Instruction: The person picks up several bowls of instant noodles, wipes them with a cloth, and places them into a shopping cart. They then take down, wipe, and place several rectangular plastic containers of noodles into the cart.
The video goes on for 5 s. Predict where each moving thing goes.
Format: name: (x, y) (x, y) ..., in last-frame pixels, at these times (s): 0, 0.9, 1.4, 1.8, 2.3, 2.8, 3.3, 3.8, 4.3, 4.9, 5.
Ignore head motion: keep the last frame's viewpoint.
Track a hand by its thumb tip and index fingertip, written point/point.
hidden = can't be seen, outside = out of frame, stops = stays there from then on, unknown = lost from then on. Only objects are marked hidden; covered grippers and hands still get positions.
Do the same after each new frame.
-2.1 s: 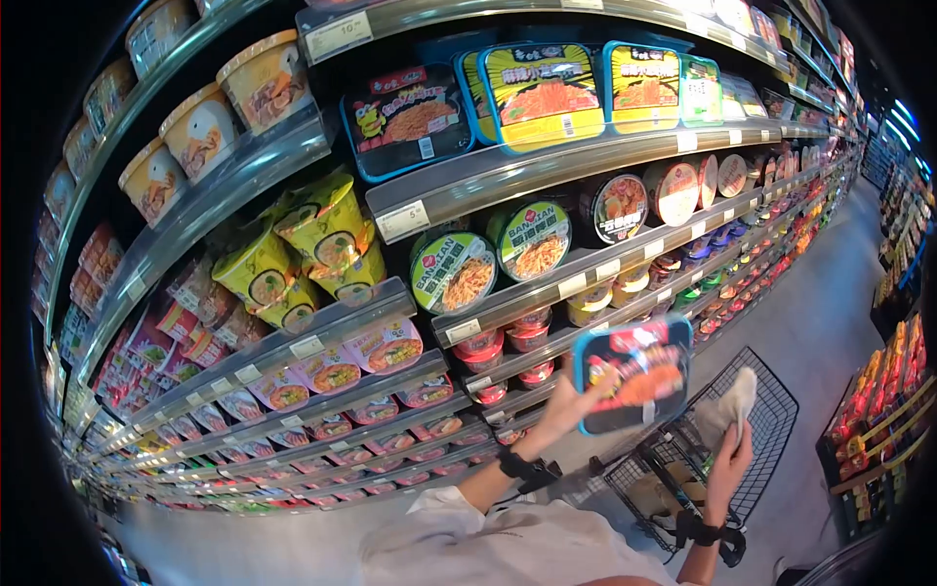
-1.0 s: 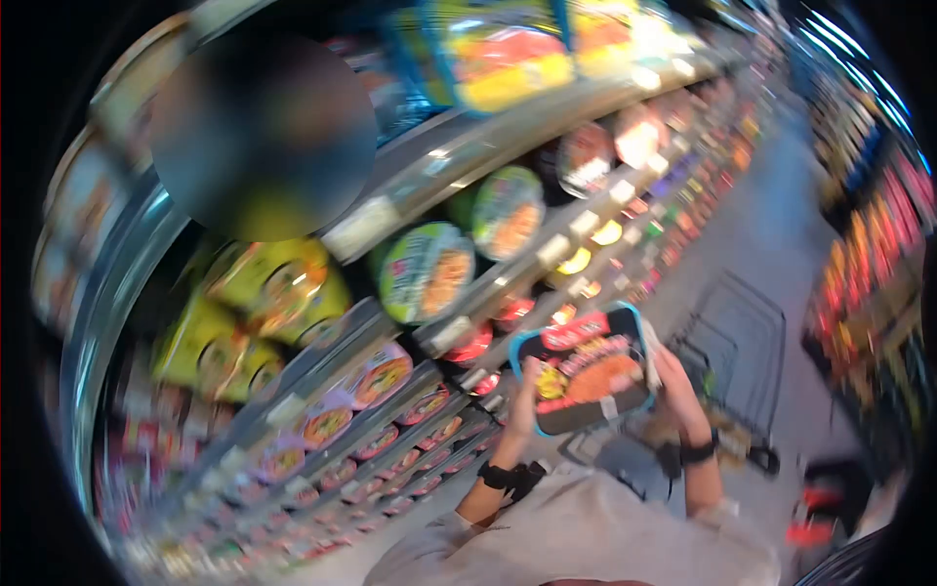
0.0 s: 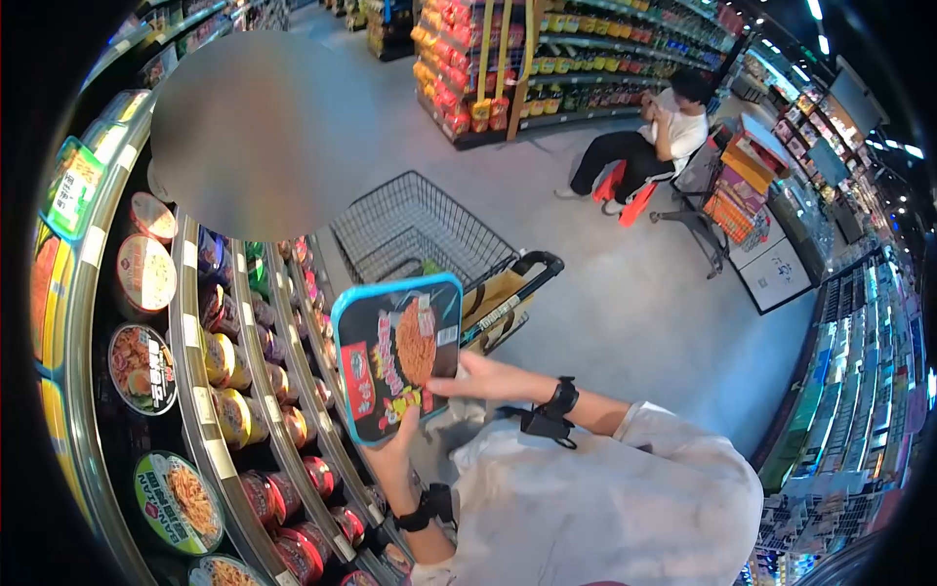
black-lidded blue noodle box: (398, 356) (400, 261) (407, 300) stops
yellow-lidded blue noodle box: hidden hidden hidden hidden hidden hidden hidden hidden hidden (314, 376) (333, 364)
off-white cloth: (460, 418) (452, 274) (439, 272) (383, 289) (339, 378) (356, 379) (364, 365) (361, 366) (331, 314) (382, 355) (325, 298)
left hand: (414, 409)/(379, 389) (361, 374)/(351, 377) (171, 579)/(165, 573) unknown
right hand: (432, 388)/(418, 372) (420, 259)/(431, 266) (425, 264)/(422, 267) (381, 252)/(372, 258) (347, 366)/(324, 359) (353, 359)/(343, 361) (354, 352)/(351, 357) (355, 352)/(351, 357) (346, 302)/(349, 304) (349, 323)/(334, 339) (356, 310)/(335, 325)

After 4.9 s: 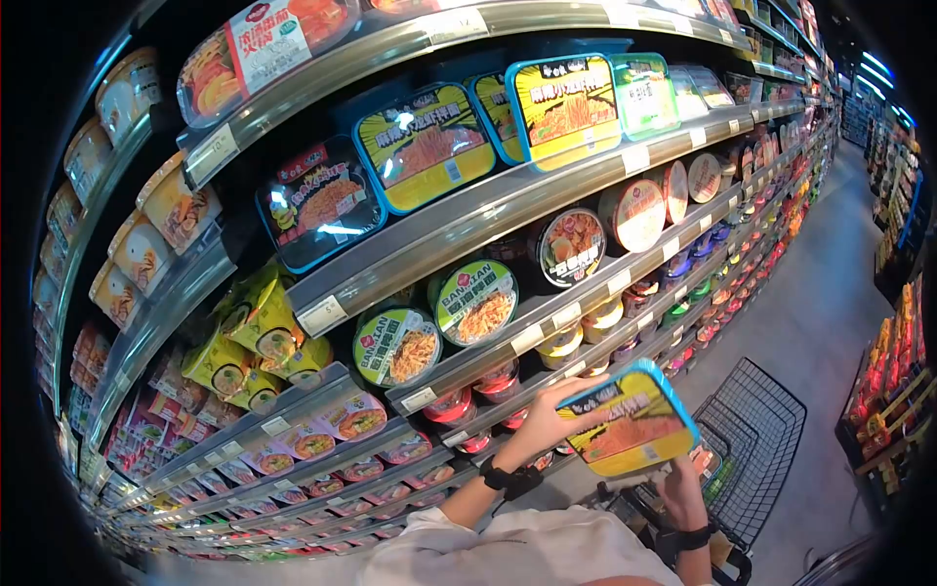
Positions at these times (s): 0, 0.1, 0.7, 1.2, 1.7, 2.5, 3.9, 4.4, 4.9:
yellow-lidded blue noodle box: (627, 422) (639, 433) (641, 451) (640, 479) (660, 457) (712, 455) (597, 438) (722, 436) (706, 452)
off-white cloth: (654, 475) (692, 411) (679, 411) (683, 462) (717, 433) (692, 515) (654, 426) (741, 474) (717, 482)
left hand: (607, 422)/(609, 382) (615, 428)/(614, 399) (636, 473)/(622, 404) (643, 468)/(634, 419) (650, 476)/(650, 446) (683, 496)/(686, 444) (575, 427)/(566, 406) (681, 442)/(672, 424) (568, 416)/(561, 403)
right hand: (676, 440)/(660, 429) (688, 442)/(672, 427) (682, 442)/(657, 437) (671, 468)/(649, 465) (718, 450)/(695, 439) (730, 492)/(708, 483) (649, 453)/(642, 433) (743, 464)/(731, 458) (712, 473)/(710, 474)

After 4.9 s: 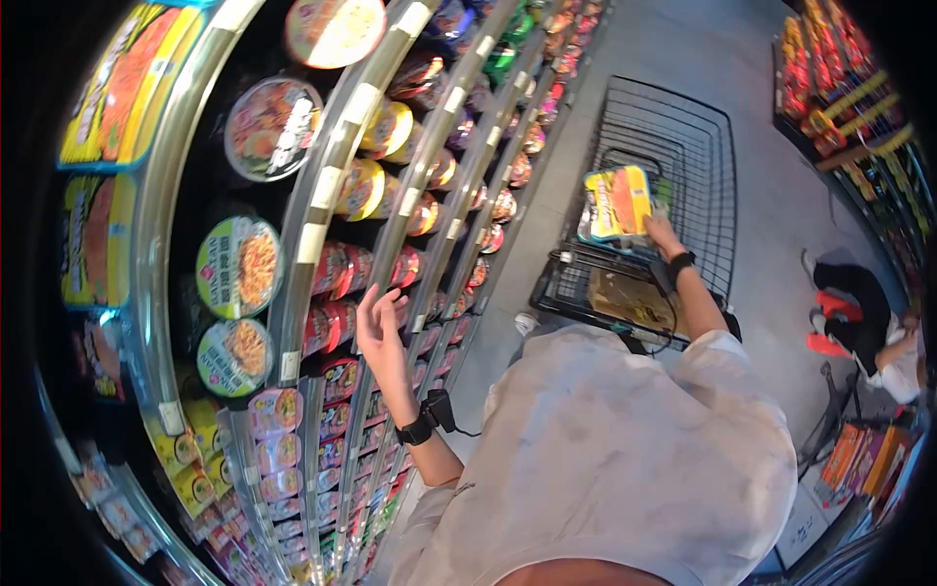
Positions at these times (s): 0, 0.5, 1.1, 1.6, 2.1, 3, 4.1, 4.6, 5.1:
yellow-lidded blue noodle box: (618, 202) (614, 219) (624, 222) stops
black-lidded blue noodle box: (100, 356) (100, 356) (100, 356) (101, 362) (101, 394) (347, 371) (486, 294) (528, 273) (607, 268)
off-white cloth: (653, 227) (658, 206) (592, 216) (594, 227) (583, 235) (502, 185) (529, 238) (577, 266) (688, 259)
left hand: (385, 302)/(376, 286) (168, 404)/(152, 396) (100, 351)/(68, 357) (103, 351)/(68, 360) (99, 374)/(67, 389) (370, 405)/(278, 360) (485, 330)/(410, 245) (526, 293)/(505, 221) (539, 218)/(570, 212)
right hand: (641, 219)/(641, 220) (651, 203)/(649, 197) (600, 209)/(592, 196) (601, 221)/(600, 210) (590, 226)/(600, 230) (541, 220)/(530, 194) (533, 288)/(525, 279) (586, 310)/(573, 239) (684, 242)/(653, 230)

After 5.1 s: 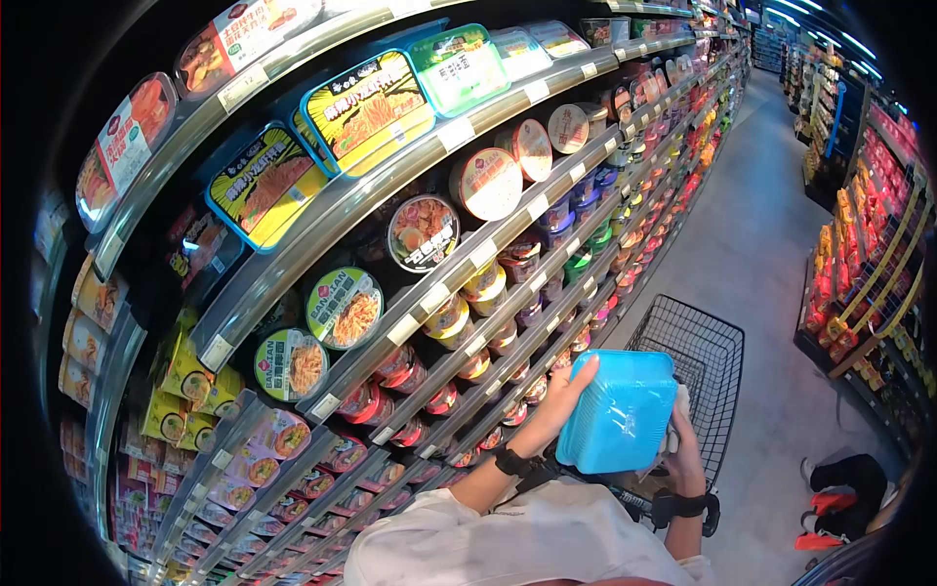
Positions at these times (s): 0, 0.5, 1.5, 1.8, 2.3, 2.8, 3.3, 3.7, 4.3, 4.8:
black-lidded blue noodle box: (619, 410) (583, 436) (547, 414) (563, 436) (498, 422) (462, 419) (554, 388) (615, 374) (646, 399) (619, 407)
off-white cloth: (678, 418) (617, 389) (595, 432) (624, 429) (548, 380) (513, 382) (623, 378) (630, 441) (669, 426) (640, 407)
left hand: (587, 360)/(604, 367) (574, 446)/(570, 359) (521, 439)/(513, 347) (545, 444)/(548, 387) (489, 428)/(478, 372) (454, 429)/(433, 376) (520, 387)/(525, 374) (595, 388)/(585, 371) (520, 391)/(509, 382) (375, 361)/(372, 350)
right hand: (677, 404)/(656, 396) (628, 402)/(602, 400) (587, 428)/(575, 421) (607, 434)/(617, 415) (537, 402)/(553, 369) (506, 389)/(512, 391) (617, 390)/(607, 378) (633, 409)/(629, 399) (668, 407)/(662, 407) (643, 397)/(638, 392)

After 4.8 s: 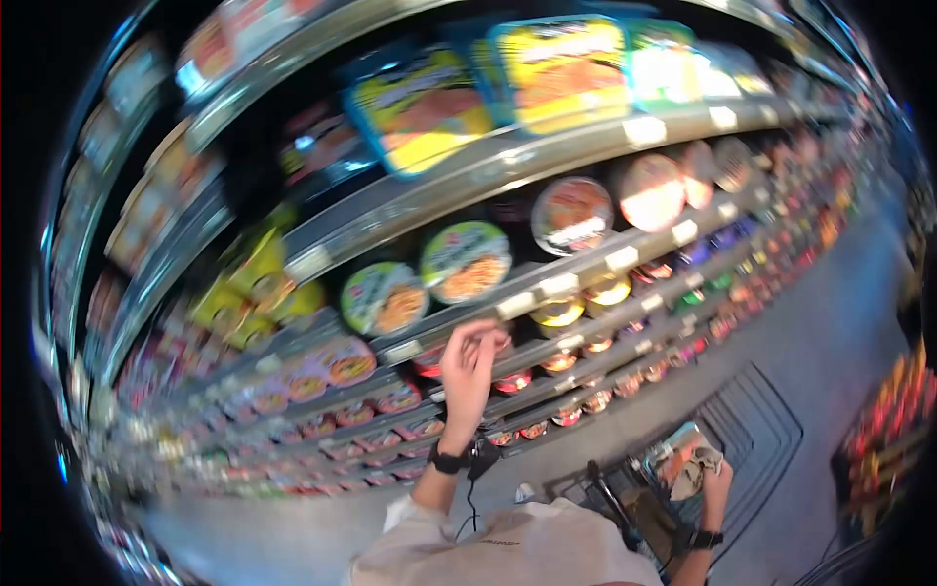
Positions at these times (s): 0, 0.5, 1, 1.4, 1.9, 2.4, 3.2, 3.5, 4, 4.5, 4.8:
yellow-lidded blue noodle box: (420, 108) (420, 108) (383, 128) (411, 159) (644, 397) (657, 414) (629, 379) (615, 362) (615, 355) (636, 355) (641, 368)
off-white cloth: (697, 469) (635, 443) (629, 449) (646, 435) (695, 395) (706, 408) (709, 381) (665, 415) (647, 423) (680, 412) (660, 419)
left hand: (492, 338)/(492, 325) (392, 130)/(360, 138) (372, 163)/(330, 109) (395, 221)/(369, 156) (632, 385)/(627, 343) (667, 421)/(664, 365) (583, 412)/(589, 367) (579, 386)/(586, 367) (597, 376)/(609, 364) (608, 374)/(604, 341) (593, 379)/(625, 363)
right hand: (705, 461)/(702, 454) (645, 426)/(643, 426) (638, 439)/(642, 425) (645, 439)/(665, 420) (695, 412)/(720, 381) (698, 424)/(720, 390) (712, 399)/(714, 370) (659, 418)/(669, 390) (645, 427)/(660, 399) (672, 430)/(691, 397) (656, 436)/(672, 400)

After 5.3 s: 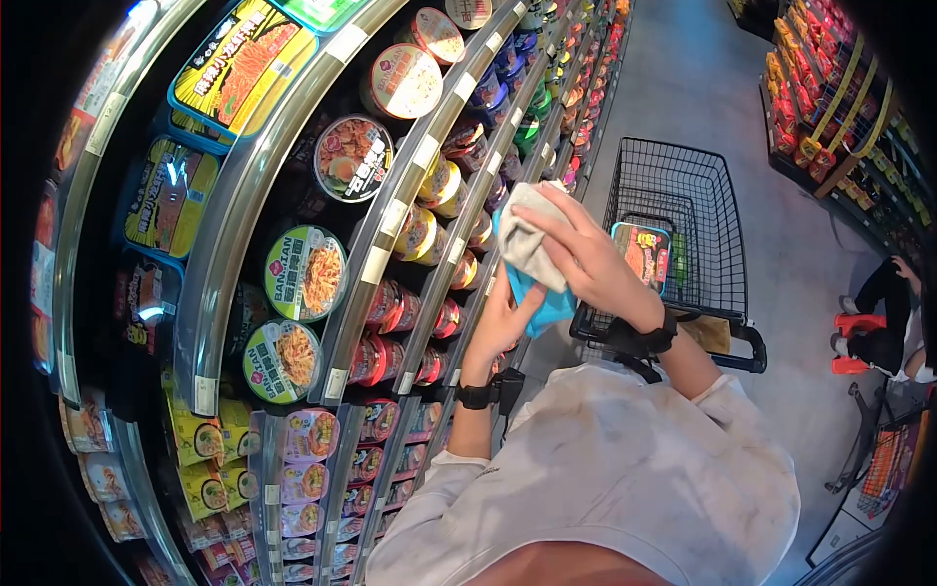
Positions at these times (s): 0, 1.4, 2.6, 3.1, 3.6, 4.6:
yellow-lidded blue noodle box: (533, 271) (427, 306) (657, 237) (717, 229) (686, 274) hidden
off-white cloth: (531, 234) hidden (714, 236) (729, 225) (703, 252) (620, 195)
left hand: (541, 285)/(521, 244) (443, 361)/(408, 319) (602, 229)/(614, 236) (578, 255)/(577, 250) (429, 286)/(429, 273) (152, 274)/(148, 287)
right hand: (549, 242)/(523, 212) (459, 313)/(452, 318) (705, 230)/(690, 218) (722, 232)/(731, 229) (700, 263)/(710, 249) (620, 182)/(617, 176)

